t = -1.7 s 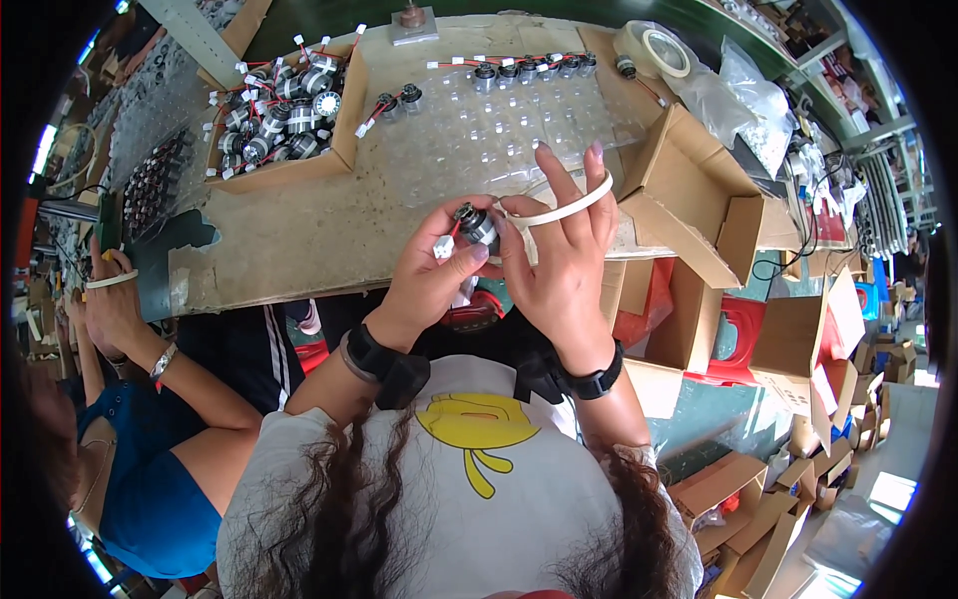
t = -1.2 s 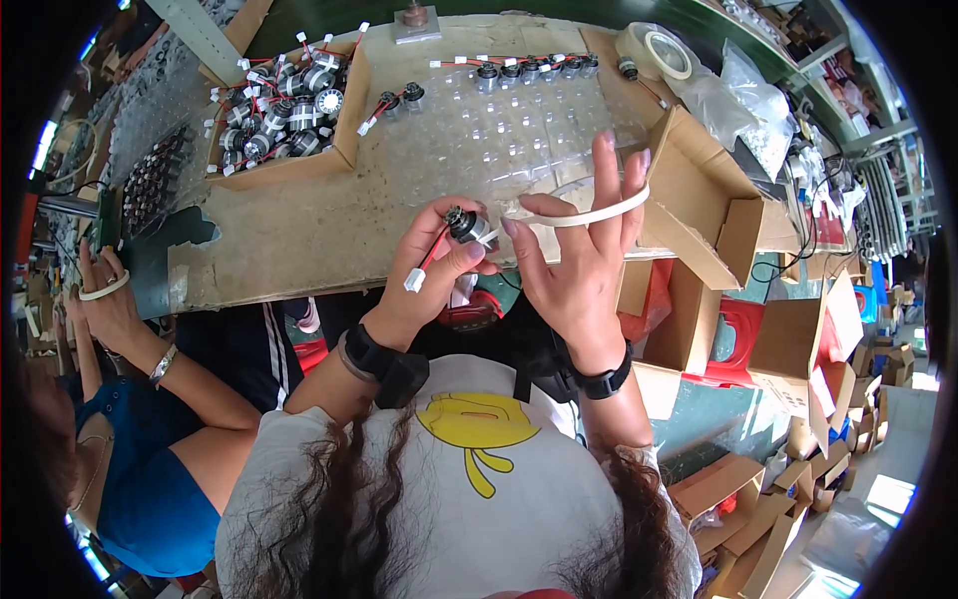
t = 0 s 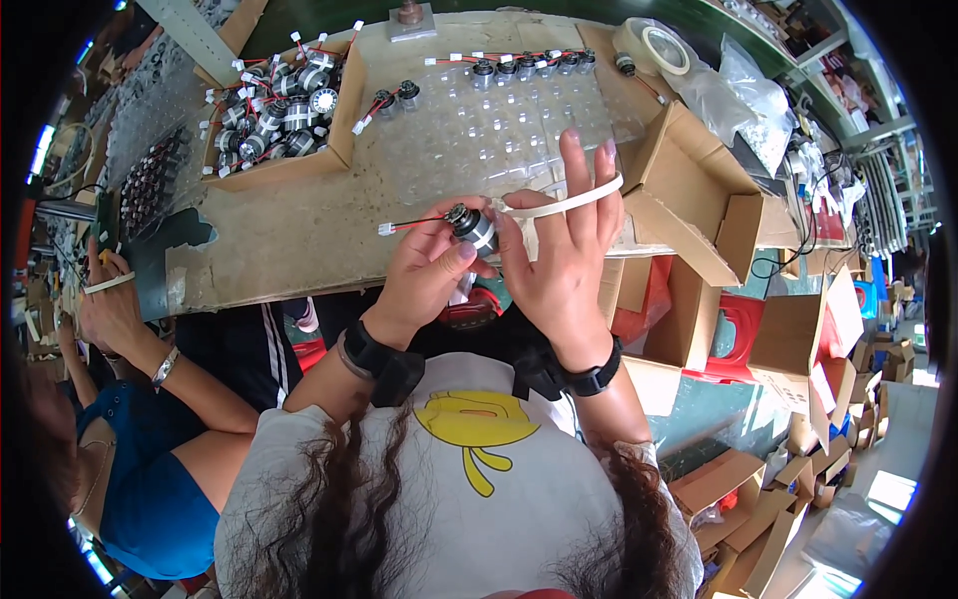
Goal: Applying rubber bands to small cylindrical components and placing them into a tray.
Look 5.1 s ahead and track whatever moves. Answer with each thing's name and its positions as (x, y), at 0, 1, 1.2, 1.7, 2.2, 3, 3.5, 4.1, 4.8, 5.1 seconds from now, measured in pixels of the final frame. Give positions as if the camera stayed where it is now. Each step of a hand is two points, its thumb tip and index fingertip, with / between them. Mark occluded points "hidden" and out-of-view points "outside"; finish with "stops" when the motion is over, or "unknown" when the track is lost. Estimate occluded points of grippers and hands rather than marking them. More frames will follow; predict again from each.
thin white tape roll: (566, 201) (547, 201) (571, 224) (581, 222) (579, 208) (574, 219) (585, 232) (566, 223) (579, 249) (593, 251)
small silver and black motor with wires: (473, 228) (466, 226) (468, 230) (473, 234) (471, 237) (468, 238) (461, 235) (459, 234) (259, 104) hidden
left hand: (475, 248)/(475, 202) (474, 249)/(471, 199) (468, 252)/(467, 201) (482, 270)/(478, 206) (483, 267)/(478, 209) (480, 267)/(476, 215) (475, 264)/(468, 216) (471, 258)/(473, 216) (286, 102)/(246, 82) (368, 85)/(337, 60)
right hand: (511, 218)/(517, 201) (505, 239)/(508, 200) (504, 242)/(513, 209) (504, 244)/(520, 215) (510, 250)/(512, 215) (508, 249)/(511, 247) (515, 245)/(516, 247) (503, 243)/(502, 242) (532, 243)/(533, 242) (544, 246)/(545, 244)

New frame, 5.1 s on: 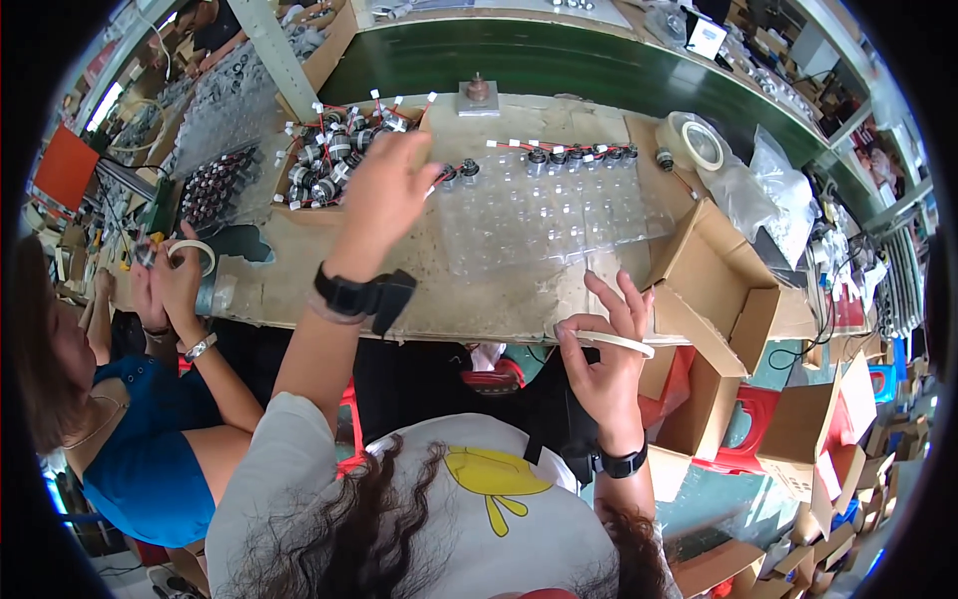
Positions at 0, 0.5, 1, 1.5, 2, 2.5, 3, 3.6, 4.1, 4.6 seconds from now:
thin white tape roll: (611, 340) (613, 354) (610, 315) (600, 304) (617, 313) (605, 325) (608, 310) (593, 322) (596, 310) (597, 304)
small silver and black motor with wires: (446, 177) (495, 226) (549, 285) (538, 268) (534, 290) (517, 290) (531, 280) (518, 278) stops
left hand: (432, 161)/(407, 131) (470, 156)/(463, 145) (530, 274)/(538, 270) (528, 296)/(536, 253) (523, 304)/(537, 267) (508, 306)/(528, 268) (524, 304)/(524, 259) (521, 301)/(512, 256) (514, 302)/(517, 262) (511, 303)/(521, 265)
right hand: (568, 330)/(568, 329) (571, 342)/(573, 338) (553, 309)/(566, 286) (553, 298)/(563, 280) (560, 312)/(561, 301) (547, 321)/(547, 309) (552, 307)/(554, 293) (547, 300)/(547, 288) (545, 301)/(549, 286) (547, 308)/(545, 299)

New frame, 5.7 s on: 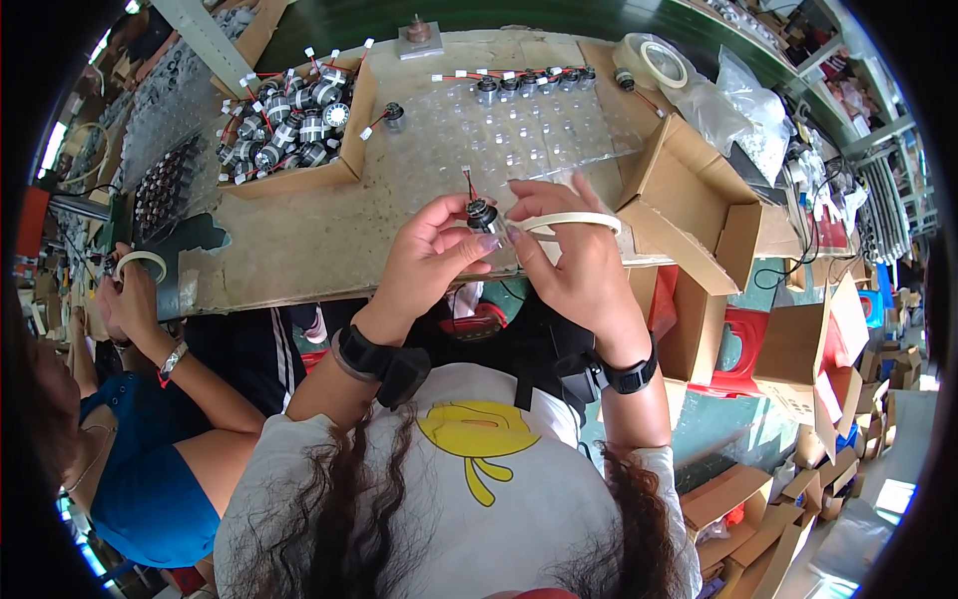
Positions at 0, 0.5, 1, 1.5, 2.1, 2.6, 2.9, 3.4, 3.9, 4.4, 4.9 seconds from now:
thin white tape roll: (570, 223) (577, 220) (560, 217) (585, 201) (559, 207) (563, 194) (551, 205) (566, 197) (556, 200) (560, 217) (557, 208)
small silver and black motor with wires: (486, 223) (491, 237) (484, 234) (480, 239) (481, 236) (474, 236) (474, 236) (475, 242) (462, 230) stops
left hand: (486, 240)/(485, 204) (483, 249)/(493, 215) (482, 241)/(494, 208) (479, 251)/(482, 219) (481, 244)/(488, 215) (468, 247)/(474, 212) (472, 251)/(474, 213) (473, 258)/(477, 214) (469, 247)/(467, 197) (474, 255)/(473, 200) (462, 251)/(463, 198)
right hand: (520, 238)/(520, 221) (527, 232)/(530, 209) (507, 230)/(512, 213) (522, 216)/(529, 215) (504, 223)/(506, 217) (521, 214)/(519, 202) (508, 219)/(507, 209) (515, 220)/(516, 208) (505, 223)/(507, 215) (501, 222)/(507, 217) (510, 237)/(508, 218)

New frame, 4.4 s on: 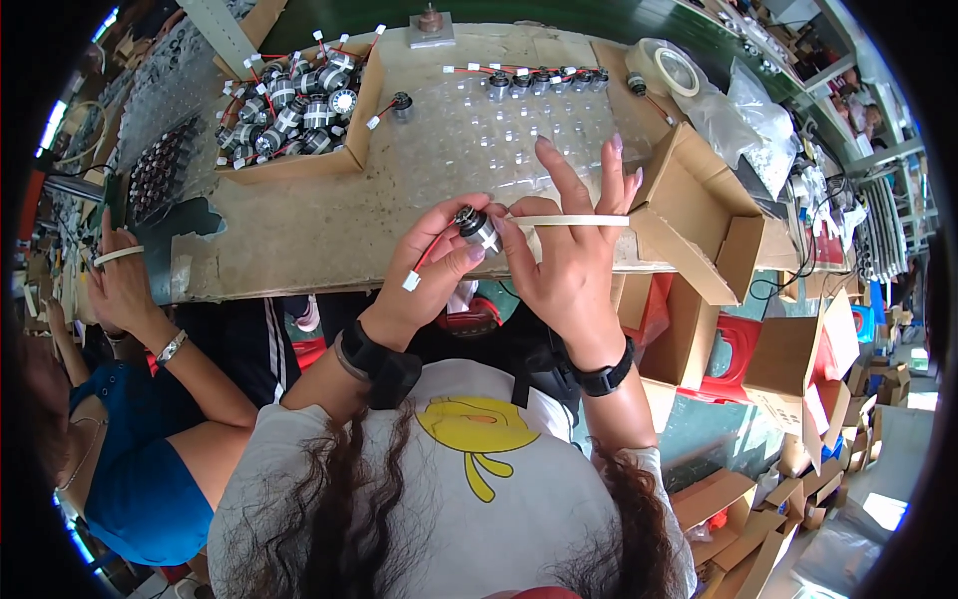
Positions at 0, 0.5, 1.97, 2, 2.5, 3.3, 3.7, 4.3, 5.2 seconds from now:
thin white tape roll: (570, 220) (569, 210) (567, 225) (574, 224) (576, 223) (572, 224) (565, 218) (572, 230) (550, 231)
left hand: (480, 254)/(482, 196) (468, 249)/(471, 194) (473, 240)/(478, 195) stops
right hand: (510, 221)/(516, 216) (518, 237)/(518, 218) (514, 242)/(514, 228) (519, 235)/(520, 222) (525, 226)/(525, 222) (523, 225)/(521, 215) (510, 234)/(512, 221) (514, 234)/(513, 220) (503, 247)/(500, 226)

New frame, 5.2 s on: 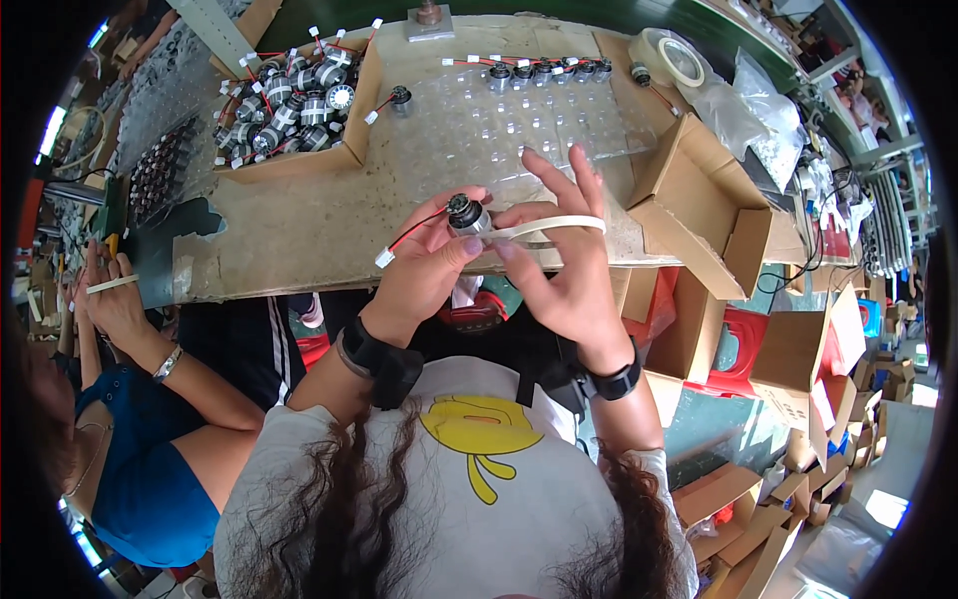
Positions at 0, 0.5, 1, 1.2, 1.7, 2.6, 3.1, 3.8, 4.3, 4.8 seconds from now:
thin white tape roll: (554, 226) (567, 229) (569, 273) (568, 279) (566, 253) (619, 233) (595, 245) (606, 242) (614, 240) (616, 193)
small silver and black motor with wires: (470, 219) (474, 222) (473, 223) (471, 225) (474, 229) (313, 129) (311, 84) hidden hidden hidden
small silver and black motor with wires: (401, 100) (401, 100) (401, 100) (401, 100) (401, 100) (401, 100) (401, 100) hidden hidden (506, 138)
left hand: (473, 238)/(478, 190) (466, 246)/(479, 190) (475, 250)/(485, 192) (474, 255)/(482, 194) (478, 258)/(486, 201) (339, 125)/(324, 98) (316, 102)/(305, 79) (398, 100)/(398, 99) (404, 78)/(410, 72) (481, 127)/(498, 110)
right hand: (506, 243)/(502, 222) (510, 252)/(508, 240) (514, 244)/(510, 239) (511, 253)/(509, 246) (513, 253)/(509, 249) (571, 218)/(571, 215) (552, 241)/(552, 236) unknown

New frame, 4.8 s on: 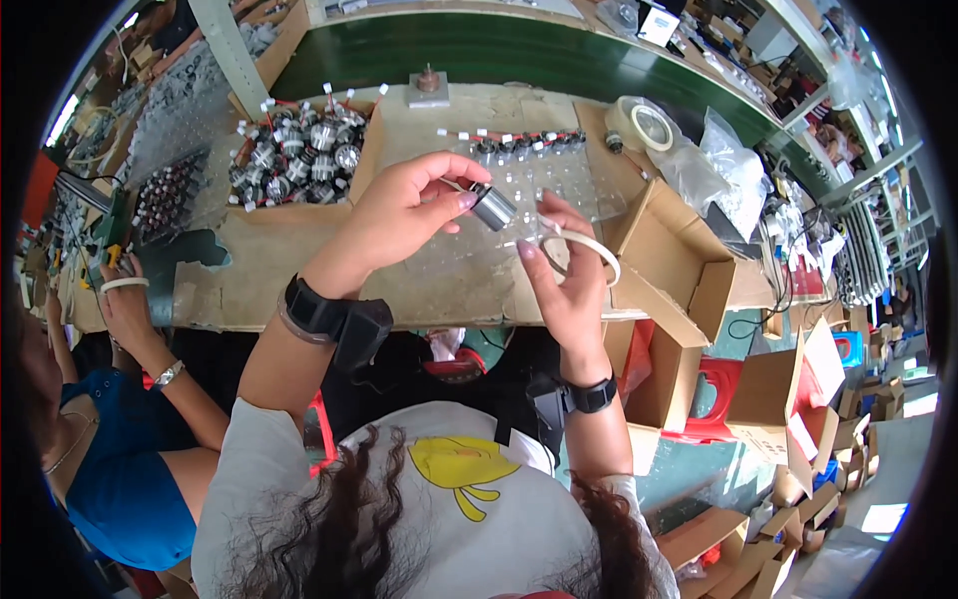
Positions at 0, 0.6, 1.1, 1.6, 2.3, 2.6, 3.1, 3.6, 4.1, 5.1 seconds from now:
thin white tape roll: (584, 255) (562, 309) (564, 301) (561, 297) (549, 313) (544, 320) (552, 301) (552, 297) (542, 262) (587, 271)
small silver and black motor with wires: (491, 207) (507, 240) (481, 278) (484, 280) (478, 274) (476, 279) (473, 283) (475, 286) (461, 282) (464, 290)
left hand: (471, 196)/(486, 181) (466, 282)/(487, 266) (465, 286)/(486, 253) (468, 288)/(486, 249) (482, 294)/(479, 250) (474, 298)/(474, 261) (474, 301)/(476, 263) (476, 302)/(483, 273) (467, 301)/(466, 267) (468, 308)/(472, 273)
right hand: (528, 245)/(543, 222) (513, 272)/(520, 267) (517, 298)/(515, 288) (505, 302)/(505, 290) (501, 296)/(501, 283) (498, 302)/(501, 286) (508, 292)/(510, 280) (507, 292)/(504, 281) (526, 275)/(513, 262) (525, 277)/(534, 273)

